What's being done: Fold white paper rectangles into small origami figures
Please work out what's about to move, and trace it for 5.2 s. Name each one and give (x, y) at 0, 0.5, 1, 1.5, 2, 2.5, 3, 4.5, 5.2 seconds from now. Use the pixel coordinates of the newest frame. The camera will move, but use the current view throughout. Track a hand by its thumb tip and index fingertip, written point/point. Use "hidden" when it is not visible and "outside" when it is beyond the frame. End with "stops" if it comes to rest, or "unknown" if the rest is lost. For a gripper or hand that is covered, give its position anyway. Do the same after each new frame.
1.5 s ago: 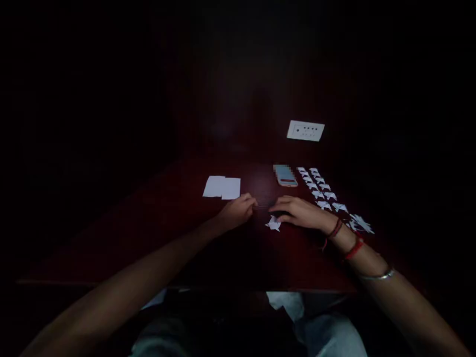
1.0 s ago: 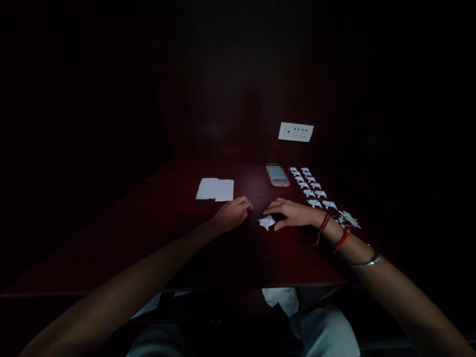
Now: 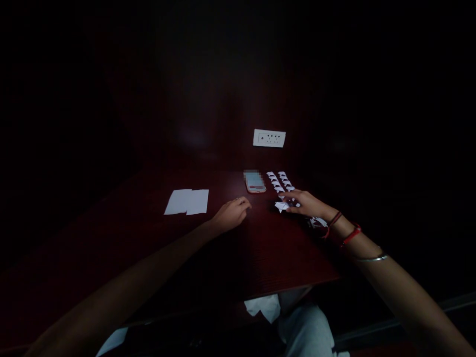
white origami star: (281, 206) (293, 189) (264, 175) stops
white paper sheet: (197, 201) (197, 201) (197, 201) (197, 201) (197, 201) (197, 201) (197, 201) (197, 201) (191, 209)
left hand: (244, 210)/(251, 209) (261, 187)/(264, 183) (239, 175)/(235, 170) (240, 175)/(237, 172) (240, 176)/(238, 174) (252, 179)/(244, 172) (265, 196)/(256, 172) (231, 191)/(223, 176) (196, 213)/(196, 202)
right hand: (287, 211)/(278, 197) (298, 191)/(292, 181) (268, 177)/(263, 170) (266, 178)/(263, 174) (266, 177)/(263, 174) (264, 178)/(259, 174) (267, 179)/(262, 175) (255, 193)/(253, 191) (216, 210)/(212, 205)

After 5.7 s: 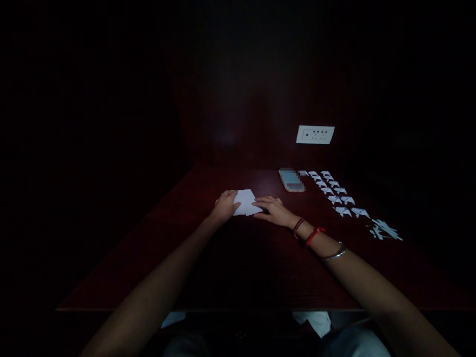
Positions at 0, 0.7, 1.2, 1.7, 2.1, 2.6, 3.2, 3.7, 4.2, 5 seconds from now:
white paper sheet: (246, 202) (263, 190) (278, 211) (278, 219) (284, 225) (288, 224) (288, 229) (288, 232) stops
left hand: (239, 203)/(238, 191) (250, 197)/(250, 187) (256, 211)/(261, 209) (259, 205)/(265, 205) (264, 208)/(271, 199) (268, 227)/(275, 220) (265, 225)/(272, 217) (263, 223)/(266, 216) (264, 223)/(273, 218) (266, 223)/(272, 218)
right hand: (256, 217)/(252, 205) (277, 189)/(276, 180) (290, 210)/(289, 196) (285, 221)/(283, 216) (285, 216)/(281, 212) (290, 217)/(282, 209) (290, 220)/(278, 220) (287, 225)/(277, 226) (285, 229)/(276, 228) (284, 230)/(276, 228)

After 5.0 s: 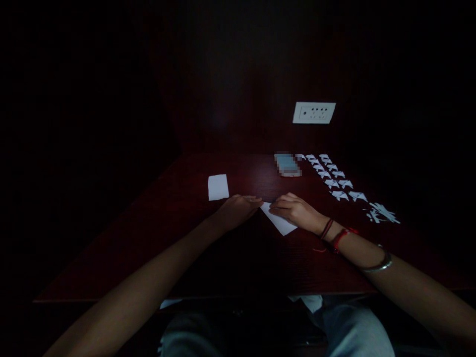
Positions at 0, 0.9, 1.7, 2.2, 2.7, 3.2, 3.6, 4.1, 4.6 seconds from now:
white paper sheet: (280, 220) (282, 221) (281, 218) (278, 199) (279, 205) (277, 209) (275, 211) stops
left hand: (259, 210)/(265, 204) (250, 212)/(264, 205) (253, 210)/(262, 204) (264, 211)/(267, 204) (268, 218)/(276, 216) (266, 216)/(272, 212) stops
right hand: (277, 216)/(269, 214) (275, 206)/(267, 208) (288, 209)/(288, 212) (289, 203)/(289, 191) (290, 202)/(283, 194) (291, 205)/(277, 197) (289, 208)/(276, 206) (289, 214)/(277, 212) (290, 214)/(277, 212)

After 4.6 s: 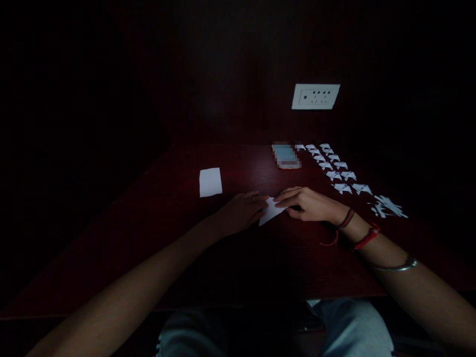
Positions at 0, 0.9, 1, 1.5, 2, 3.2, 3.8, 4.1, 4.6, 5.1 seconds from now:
white paper sheet: (271, 209) (272, 209) (273, 209) (272, 209) (270, 208) (276, 216) (272, 224) stops
left hand: (265, 214)/(270, 208) (263, 210)/(274, 204) (263, 211)/(274, 204) (262, 212)/(274, 203) (264, 207)/(265, 205) (273, 224)/(280, 222) (274, 221)/(275, 211) (274, 222)/(275, 214) (273, 213)/(275, 216) (274, 213)/(277, 217)
right hand: (289, 211)/(275, 209) (297, 214)/(284, 209) (299, 212)/(288, 211) (292, 208)/(281, 204) (302, 202)/(297, 199) (288, 205)/(277, 196) (284, 214)/(281, 212) (284, 215)/(276, 207) (284, 211)/(278, 212) (286, 215)/(281, 220)

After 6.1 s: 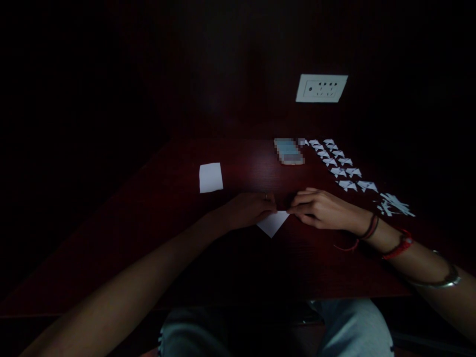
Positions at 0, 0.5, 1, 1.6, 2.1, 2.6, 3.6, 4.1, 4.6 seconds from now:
white paper sheet: (272, 222) (273, 222) (272, 220) (284, 211) (279, 213) (279, 210) stops
left hand: (273, 213)/(279, 215) (270, 214)/(279, 216) (261, 211)/(266, 213) (282, 231)/(293, 221) (276, 215)/(284, 210) (271, 212)/(280, 208) (277, 217)/(293, 215) stops
right hand: (300, 218)/(287, 217) (298, 215)/(283, 213) (299, 217)/(287, 217) (298, 214)/(290, 212) (294, 214)/(285, 213) (306, 217)/(302, 219) (296, 210)/(294, 213) stops

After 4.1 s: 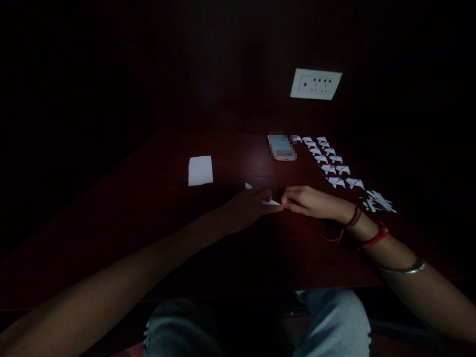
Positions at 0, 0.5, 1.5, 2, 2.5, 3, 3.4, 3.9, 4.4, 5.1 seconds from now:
left hand: (266, 210)/(283, 208) (266, 212)/(282, 209) (262, 212)/(282, 211) (261, 212)/(282, 209) stops
right hand: (287, 206)/(284, 209) (287, 205)/(285, 209) (285, 205)/(282, 204) (282, 201)/(283, 205) (281, 200)/(281, 204) (278, 199)/(278, 202) (279, 201)/(277, 202) (276, 198)/(278, 199) stops

